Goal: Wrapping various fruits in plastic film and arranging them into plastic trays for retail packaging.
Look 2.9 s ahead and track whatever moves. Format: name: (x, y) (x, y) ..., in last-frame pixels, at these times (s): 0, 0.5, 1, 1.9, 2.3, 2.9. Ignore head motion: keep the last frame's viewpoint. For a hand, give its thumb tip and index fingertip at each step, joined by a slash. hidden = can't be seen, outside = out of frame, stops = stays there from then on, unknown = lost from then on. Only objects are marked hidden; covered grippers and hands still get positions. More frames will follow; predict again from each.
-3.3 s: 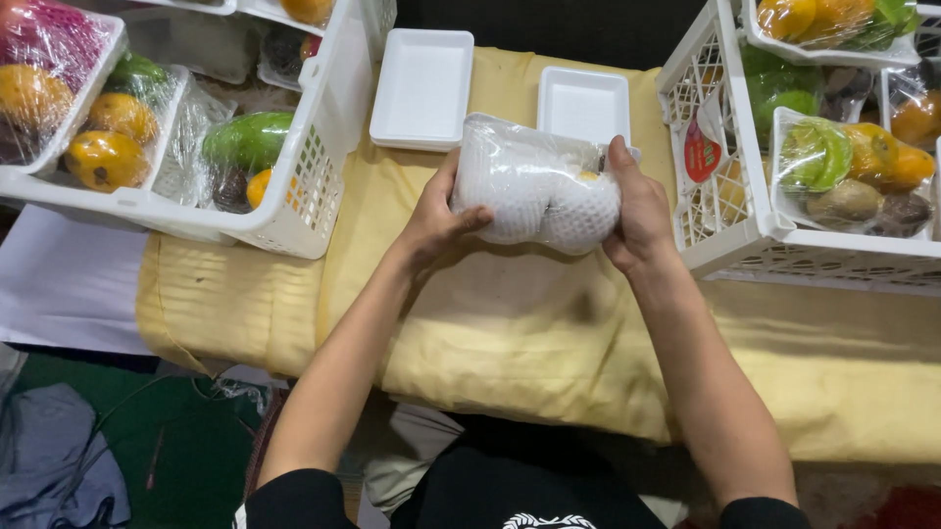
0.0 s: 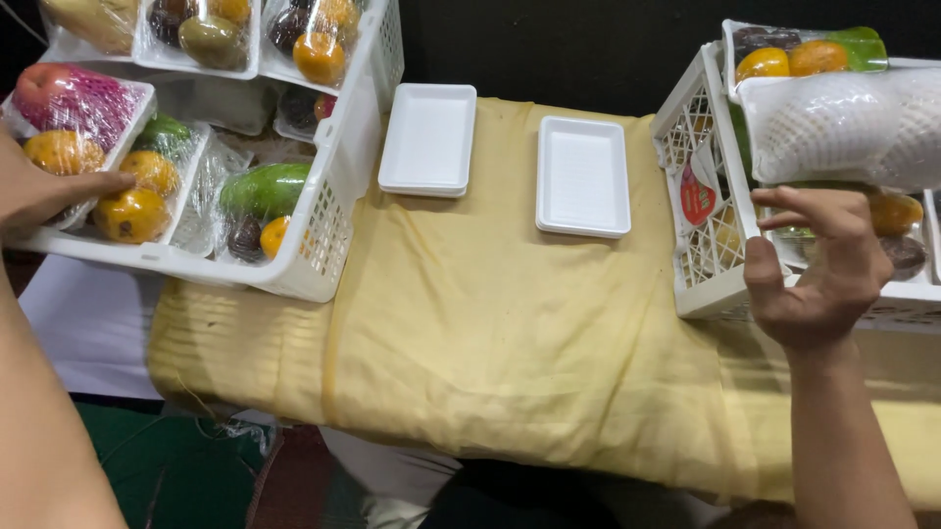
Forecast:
wrapped fruit tray with pink-netted apple and orange: (73, 132) (79, 127) (47, 60) (537, 264) (535, 269) (539, 280)
left hand: (128, 176)/(20, 115) (134, 171)/(85, 138) (114, 134)/(82, 134) (529, 275)/(577, 245) (540, 306)/(568, 254) (586, 235)/(583, 231)
right hand: (763, 231)/(784, 196) (756, 247)/(768, 215) (748, 262)/(765, 229) (601, 221)/(587, 193) (589, 234)/(588, 211) (594, 245)/(609, 215)

